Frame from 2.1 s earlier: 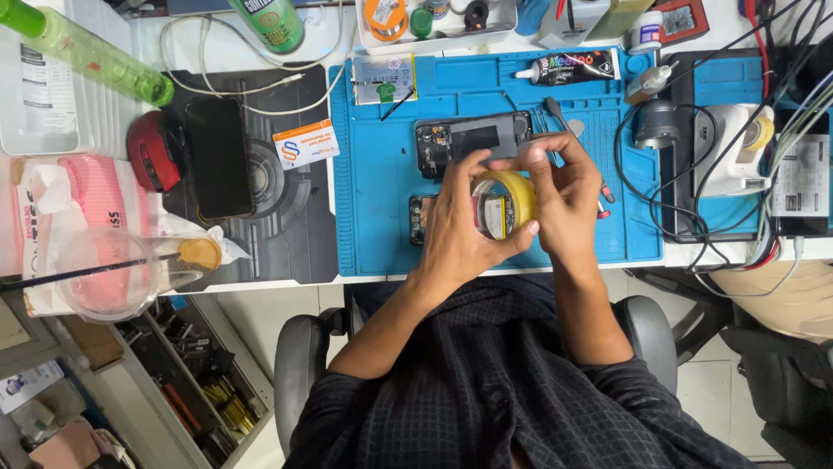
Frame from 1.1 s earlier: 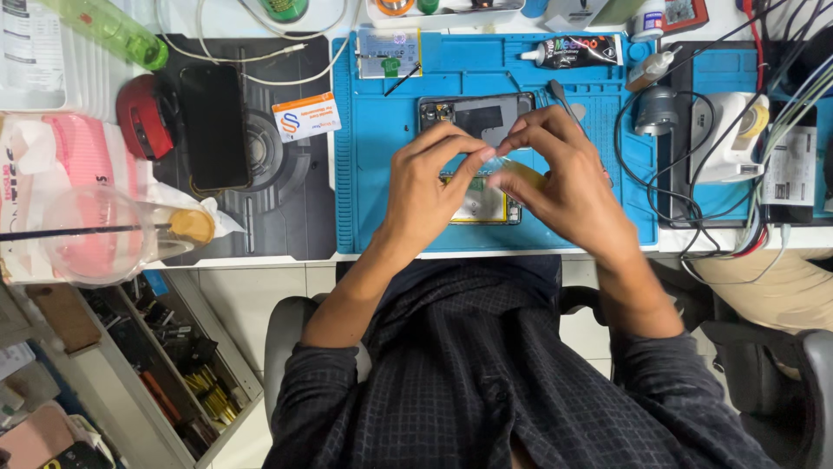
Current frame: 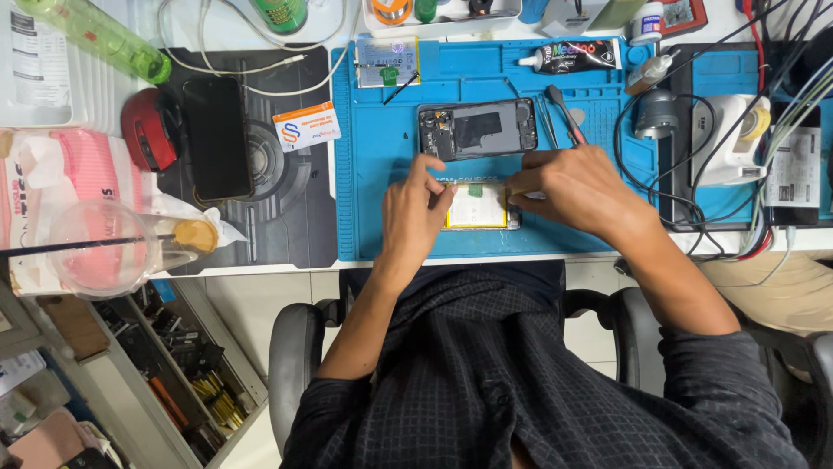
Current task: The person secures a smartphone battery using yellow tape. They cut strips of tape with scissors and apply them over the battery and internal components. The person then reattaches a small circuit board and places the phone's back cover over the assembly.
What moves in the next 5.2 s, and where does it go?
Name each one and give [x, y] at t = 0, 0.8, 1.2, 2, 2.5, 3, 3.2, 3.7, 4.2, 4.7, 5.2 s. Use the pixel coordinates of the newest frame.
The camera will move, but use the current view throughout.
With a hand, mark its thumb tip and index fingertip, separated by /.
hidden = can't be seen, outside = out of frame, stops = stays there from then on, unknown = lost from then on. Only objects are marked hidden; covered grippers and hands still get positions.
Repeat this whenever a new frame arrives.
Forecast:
yellow tape roll: [531, 190] [526, 178] [516, 160] [494, 180] [479, 186] [487, 184] [488, 186] [499, 184] stops
black-handled scissors: hidden hidden hidden hidden hidden hidden [536, 105] [505, 269] [498, 269] [496, 253] [495, 246]
left hand: [452, 188]/[440, 169] [446, 156]/[442, 150] [461, 133]/[455, 135] [448, 124]/[451, 136] [450, 153]/[446, 158] [446, 166]/[448, 175] [443, 168]/[449, 179] [439, 172]/[449, 186] stops
right hand: [520, 201]/[511, 187] [505, 204]/[513, 157] [516, 189]/[516, 139] [518, 116]/[517, 88] [489, 1]/outside outside/[511, 1] [549, 95]/[537, 96] [498, 309]/[488, 284] [508, 317]/[478, 286] [494, 288]/[477, 267] [492, 280]/[478, 262]

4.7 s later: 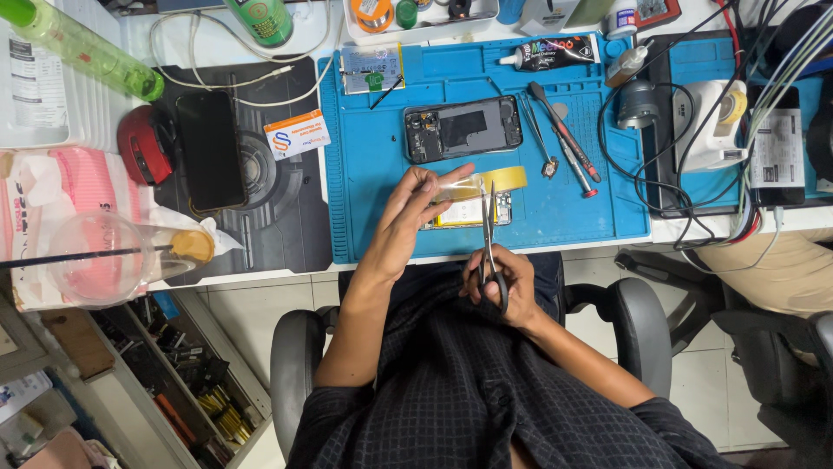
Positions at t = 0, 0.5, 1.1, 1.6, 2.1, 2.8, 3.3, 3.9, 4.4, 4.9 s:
yellow tape roll: [488, 182] [489, 186] [487, 186] [486, 185] [485, 187] [453, 187] [370, 142] [351, 135] stops
black-handled scissors: [488, 251] [487, 245] [486, 242] [484, 240] [487, 240] [472, 240] [477, 232] hidden hidden hidden
clear tape strip: hidden hidden hidden hidden [457, 187] [418, 185] hidden hidden hidden hidden
left hand: [427, 176]/[436, 194] [425, 177]/[436, 194] [424, 178]/[435, 195] [423, 177]/[434, 195] [437, 174]/[449, 183] [385, 175]/[402, 177] [313, 162]/[331, 163] [322, 126]/[331, 131] [320, 132]/[325, 133] [368, 124]/[371, 126]
right hand: [487, 286]/[470, 266] [485, 279]/[471, 262] [482, 276]/[470, 261] [477, 274]/[470, 262] [488, 278]/[476, 266] [526, 290]/[440, 270] [452, 260]/[447, 205] outside unknown

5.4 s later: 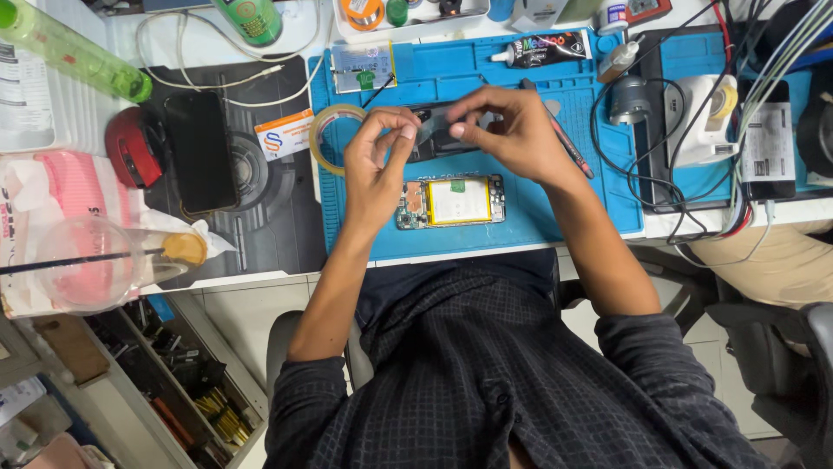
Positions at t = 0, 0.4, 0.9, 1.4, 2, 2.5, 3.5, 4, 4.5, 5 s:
clear tape strip: [436, 128] [454, 159] [463, 173] [471, 168] [464, 167] [463, 174] stops
left hand: [412, 132]/[412, 131] [428, 158]/[423, 156] [446, 179]/[435, 170] [452, 180]/[449, 170] [447, 171]/[440, 161] [443, 179]/[442, 172] [440, 194]/[444, 189] stops
right hand: [454, 130]/[453, 114] [480, 157]/[481, 164] [488, 171]/[494, 174] [496, 166]/[502, 178] [483, 182]/[481, 157] [493, 176]/[486, 167] [496, 196]/[483, 184] stops

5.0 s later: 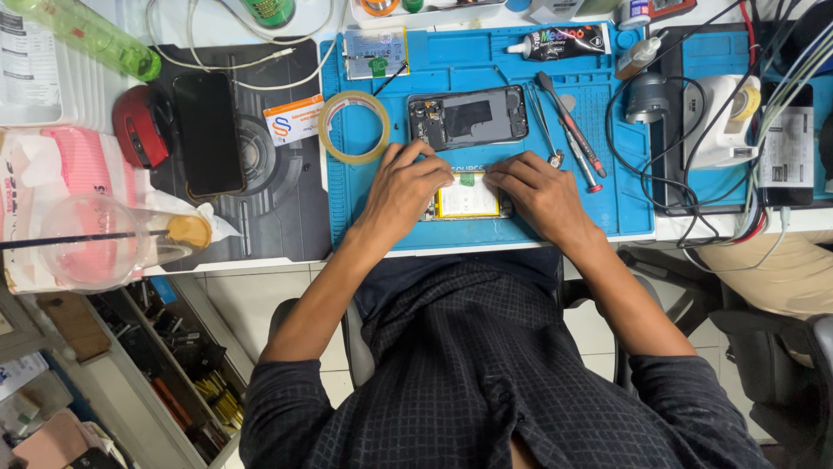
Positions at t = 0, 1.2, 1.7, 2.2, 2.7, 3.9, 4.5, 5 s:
left hand: [442, 186]/[450, 180] [433, 187]/[448, 181] [429, 189]/[448, 181] [431, 195]/[445, 182] [434, 189]/[446, 178] [442, 162]/[447, 156] [449, 163]/[454, 157] [448, 169]/[454, 161]
right hand: [508, 188]/[491, 177] [508, 193]/[493, 181] [509, 194]/[494, 182] [509, 194]/[496, 181] [510, 188]/[497, 173] [514, 163]/[506, 156] [490, 171]/[467, 141] [501, 167]/[492, 161]

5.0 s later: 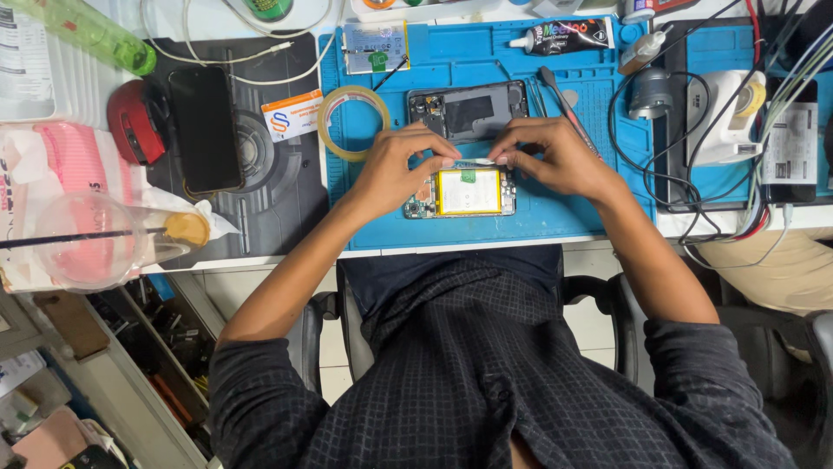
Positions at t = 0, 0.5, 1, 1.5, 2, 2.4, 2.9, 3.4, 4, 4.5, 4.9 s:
left hand: [449, 164]/[454, 155] [443, 176]/[451, 169] [437, 186]/[451, 176] [434, 184]/[451, 174] [432, 188]/[450, 176] [433, 188]/[449, 176] [434, 190]/[446, 179] [434, 194]/[444, 182] [454, 202]/[450, 173] [471, 222]/[451, 168] [479, 223]/[452, 171]
right hand: [502, 162]/[493, 155] [506, 175]/[491, 164] [505, 180]/[488, 168] [507, 186]/[491, 172] [503, 189]/[490, 174] [503, 191]/[490, 177] [504, 191]/[489, 178] [506, 193]/[488, 177] [505, 193]/[499, 173] [477, 218]/[484, 166] [479, 217]/[481, 171]

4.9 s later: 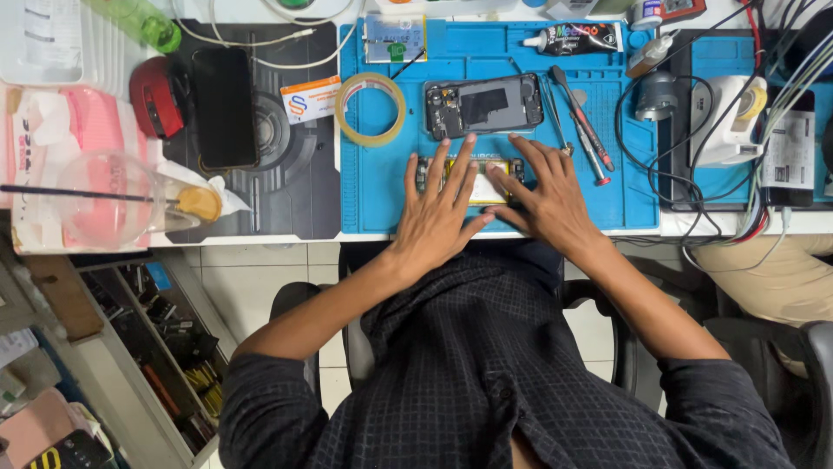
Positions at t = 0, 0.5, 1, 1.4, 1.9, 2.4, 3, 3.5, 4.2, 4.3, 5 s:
yellow tape roll: [370, 109] [370, 109] [370, 109] [370, 109] [370, 109] [370, 109] [370, 109] [370, 109] [379, 111] [437, 93] [509, 104]
left hand: [491, 215]/[466, 164] [488, 209]/[459, 168] [461, 203]/[440, 162] [456, 205]/[437, 163] [455, 202]/[437, 161] [459, 200]/[438, 158] [456, 202]/[441, 168] [459, 208]/[443, 178] [397, 145]/[389, 127] [437, 145]/[420, 124] [527, 164]/[500, 122]
right hand: [490, 210]/[494, 164] [493, 208]/[499, 175] [464, 205]/[456, 160] [464, 208]/[453, 164] [461, 208]/[457, 169] [456, 208]/[461, 174] [460, 190]/[453, 157] [510, 154]/[504, 123] [504, 160]/[496, 132] [492, 167]/[490, 122] [531, 162]/[560, 99]

